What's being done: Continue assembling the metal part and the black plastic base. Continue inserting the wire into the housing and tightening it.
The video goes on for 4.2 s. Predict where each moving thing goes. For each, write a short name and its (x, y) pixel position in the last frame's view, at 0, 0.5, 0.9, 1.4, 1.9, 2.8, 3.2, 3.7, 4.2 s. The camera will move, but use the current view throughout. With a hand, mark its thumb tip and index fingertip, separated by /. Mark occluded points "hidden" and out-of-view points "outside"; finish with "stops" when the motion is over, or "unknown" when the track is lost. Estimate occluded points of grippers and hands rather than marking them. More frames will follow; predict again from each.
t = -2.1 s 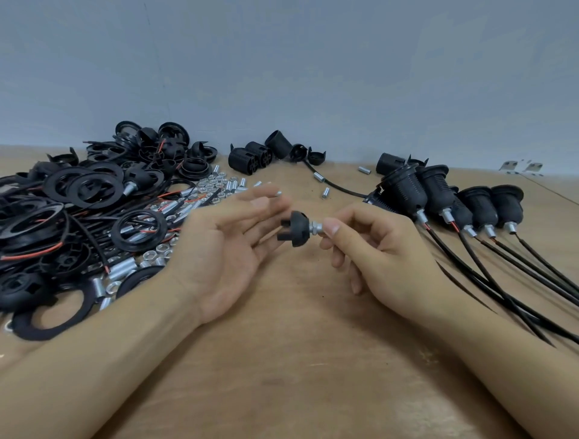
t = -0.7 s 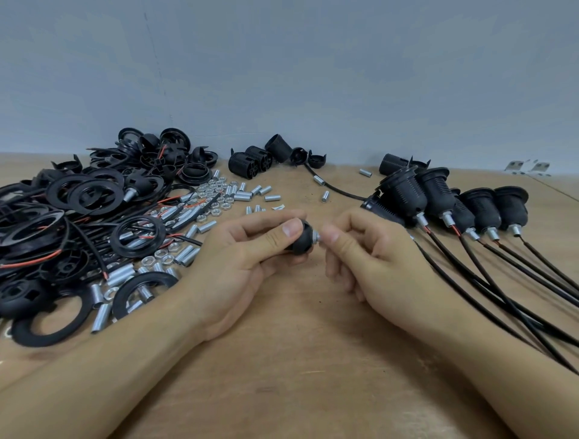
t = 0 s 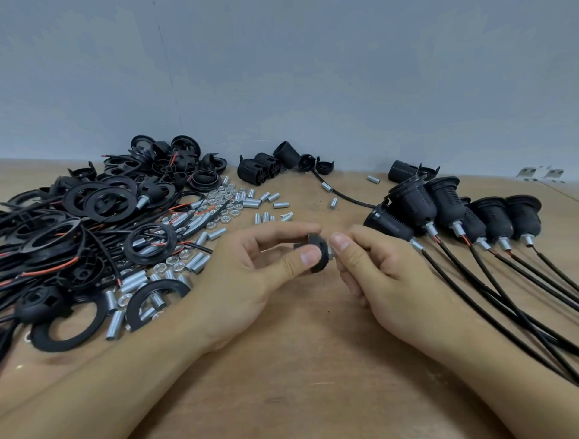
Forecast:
black plastic socket cap: (315, 253) (311, 248) (313, 254) (303, 266) (332, 232) (362, 214) (360, 216) (354, 214) (342, 224)
threaded metal tube with nut: (331, 252) (328, 248) (328, 254) (319, 264) hidden hidden hidden hidden (360, 227)
black two-core cable: hidden hidden hidden hidden (199, 141) (286, 195) (288, 196) (295, 202) (293, 222)
left hand: (317, 255)/(317, 230) (320, 261)/(330, 233) (186, 215)/(181, 214) (191, 227)/(188, 221) (184, 160)/(180, 147) (242, 185)/(256, 175) (246, 188)/(259, 179) (255, 197)/(269, 188) (296, 228)/(294, 209)
right hand: (334, 235)/(345, 273) (330, 231)/(331, 274) (331, 235)/(326, 272) (324, 245)/(320, 282) (351, 224)/(348, 253) (374, 220)/(370, 231) (370, 222)/(373, 240) (375, 223)/(367, 229) (359, 231)/(353, 231)

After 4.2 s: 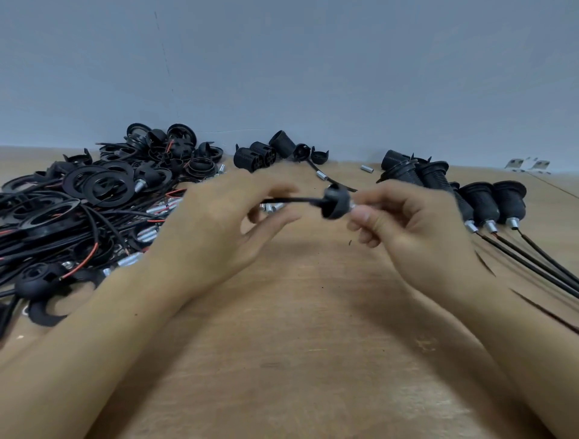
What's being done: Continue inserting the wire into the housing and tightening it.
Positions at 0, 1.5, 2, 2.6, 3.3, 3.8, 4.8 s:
black plastic socket cap: (335, 202) (339, 269) (351, 265) (351, 273) (368, 270) hidden hidden
threaded metal tube with nut: (352, 205) hidden hidden hidden (384, 284) hidden hidden
black two-core cable: (288, 200) (317, 225) (333, 222) (342, 215) (366, 201) (364, 227) (359, 251)
black threaded socket housing: (262, 153) (262, 153) (262, 153) (265, 152) (305, 259) (287, 239) (293, 259)
left hand: (291, 205)/(289, 187) (302, 220)/(308, 220) (301, 224)/(300, 231) (251, 163)/(257, 146) (332, 279)/(318, 238) (305, 254)/(313, 215) (304, 277)/(322, 233)
right hand: (351, 210)/(346, 207) (313, 234)/(310, 232) (325, 220)/(328, 227) (326, 218)/(328, 232) (344, 202)/(340, 211) (326, 223)/(321, 225) (313, 241)/(316, 250)

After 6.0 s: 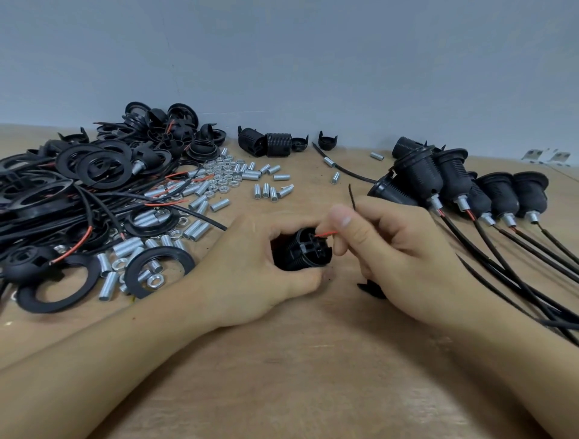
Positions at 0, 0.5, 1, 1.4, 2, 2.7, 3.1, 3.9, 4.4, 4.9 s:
black plastic socket cap: (373, 289) (369, 268) hidden hidden hidden hidden (374, 278) (361, 255) (349, 241) (345, 245)
black two-core cable: (355, 217) (392, 230) (382, 238) (520, 286) (522, 289) (488, 291) (510, 288) (451, 293) (412, 275) hidden
black threaded socket housing: (302, 250) (303, 248) (306, 253) (307, 257) (307, 260) (304, 257) (299, 248) (286, 226) (283, 227) (303, 241)
left hand: (326, 271)/(348, 236) (333, 274)/(342, 220) (326, 282)/(327, 235) (321, 283)/(327, 240) (327, 282)/(336, 238) (324, 273)/(338, 240) (326, 273)/(333, 230) (308, 247)/(318, 200) (296, 242)/(316, 197) (321, 269)/(326, 224)
right hand: (332, 210)/(321, 235) (336, 209)/(335, 213) (335, 233)/(334, 242) (337, 238)/(338, 255) (334, 241)/(337, 258) (333, 240)/(334, 253) (349, 213)/(331, 210) (360, 278)/(347, 223) (347, 244)/(329, 228) (346, 257)/(323, 236)

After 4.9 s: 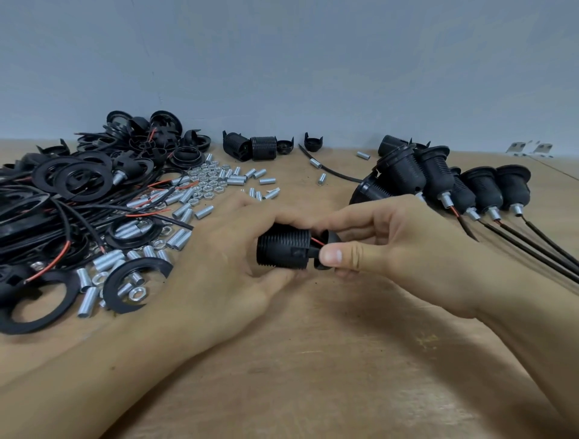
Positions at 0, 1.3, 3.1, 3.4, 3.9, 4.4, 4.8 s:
black plastic socket cap: (327, 249) (332, 265) (296, 279) (306, 249) (303, 251) (318, 222) (318, 226)
threaded metal tube with nut: hidden (361, 276) hidden hidden hidden hidden (341, 235)
black two-core cable: hidden (381, 287) (486, 279) (484, 279) (497, 287) (523, 288) (466, 261)
black threaded socket housing: (284, 247) (295, 257) (270, 280) (277, 247) (275, 248) (285, 214) (286, 222)
black plastic shade ring: (133, 231) (133, 231) (133, 231) (160, 226) (207, 218) (259, 209) (258, 217)
left hand: (307, 273)/(309, 228) (318, 286)/(328, 228) (210, 172)/(317, 205) (208, 184)/(199, 193) (150, 180)/(153, 168) (246, 196)/(271, 188) (254, 189)/(280, 196)
right hand: (328, 262)/(305, 240) (330, 261)/(300, 245) (292, 291)/(299, 296) (300, 260)/(294, 256) (299, 261)/(293, 259) (306, 232)/(301, 216) (301, 245)/(305, 216)

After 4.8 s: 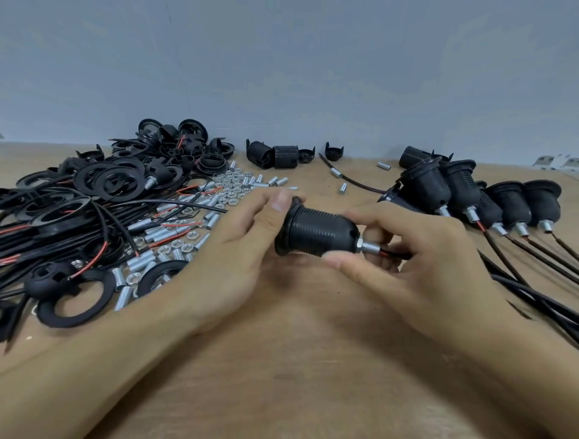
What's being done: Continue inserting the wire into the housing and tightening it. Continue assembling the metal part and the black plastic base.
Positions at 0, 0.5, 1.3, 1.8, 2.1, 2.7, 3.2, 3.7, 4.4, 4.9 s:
black plastic socket cap: (346, 236) (360, 226) (347, 237) (505, 133) (502, 170) stops
threaded metal tube with nut: (369, 246) (384, 237) (368, 245) (520, 155) (505, 177) stops
black two-core cable: (502, 279) (538, 304) (530, 301) (549, 207) (554, 180) (519, 247) stops
black threaded socket housing: (315, 232) (329, 221) (318, 235) (477, 124) (498, 164) stops
black plastic shade ring: (289, 226) (306, 214) (300, 231) (465, 115) (496, 160) stops
threaded metal tube: (266, 237) (266, 237) (266, 237) (266, 237) (266, 237) (266, 237) (266, 237) (302, 248) (301, 261) (316, 229)
left hand: (285, 199)/(307, 205) (247, 182)/(266, 180) (266, 185)/(297, 171) (278, 187)/(291, 179) (270, 197)/(276, 193) (228, 220)/(234, 206) (229, 208)/(229, 211) (242, 202)/(248, 196) (229, 205)/(242, 208) (245, 208)/(259, 199)
right hand: (330, 255)/(333, 226) (346, 233)/(341, 221) (340, 246)/(331, 226) (497, 130)/(510, 117) (477, 205)/(497, 200) (372, 212)/(356, 196) (287, 246)/(254, 231) (299, 253)/(299, 245) (304, 262)/(298, 252) (316, 237)/(315, 229)

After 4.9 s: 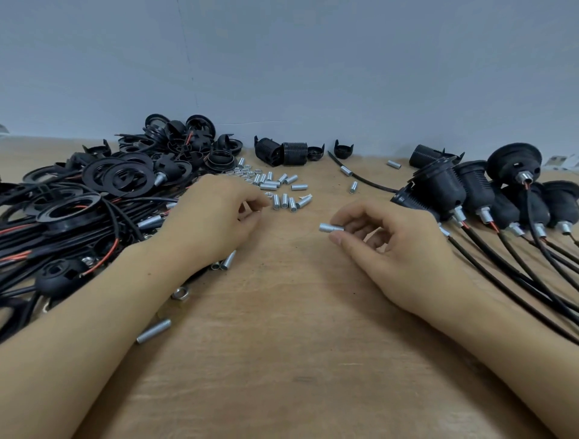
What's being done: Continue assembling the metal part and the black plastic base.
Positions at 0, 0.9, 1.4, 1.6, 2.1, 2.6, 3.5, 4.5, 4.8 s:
threaded metal tube: (330, 228) (341, 217) (339, 212) (334, 212) (331, 213) (334, 216) (339, 221) (342, 216) (333, 222)
left hand: (256, 206)/(271, 197) (320, 219)/(323, 209) (322, 214)/(328, 208) (318, 211)/(332, 214) (323, 206)/(334, 216) (320, 218)/(329, 214) (323, 240)/(331, 222) (311, 226)/(320, 168) (315, 240)/(330, 183)
right hand: (331, 236)/(331, 229) (339, 220)/(337, 211) (345, 218)/(343, 200) (343, 217)/(339, 205) (346, 218)/(348, 219) (340, 225)/(339, 213) (351, 221)/(343, 235) (351, 218)/(342, 227) (347, 224)/(339, 232)

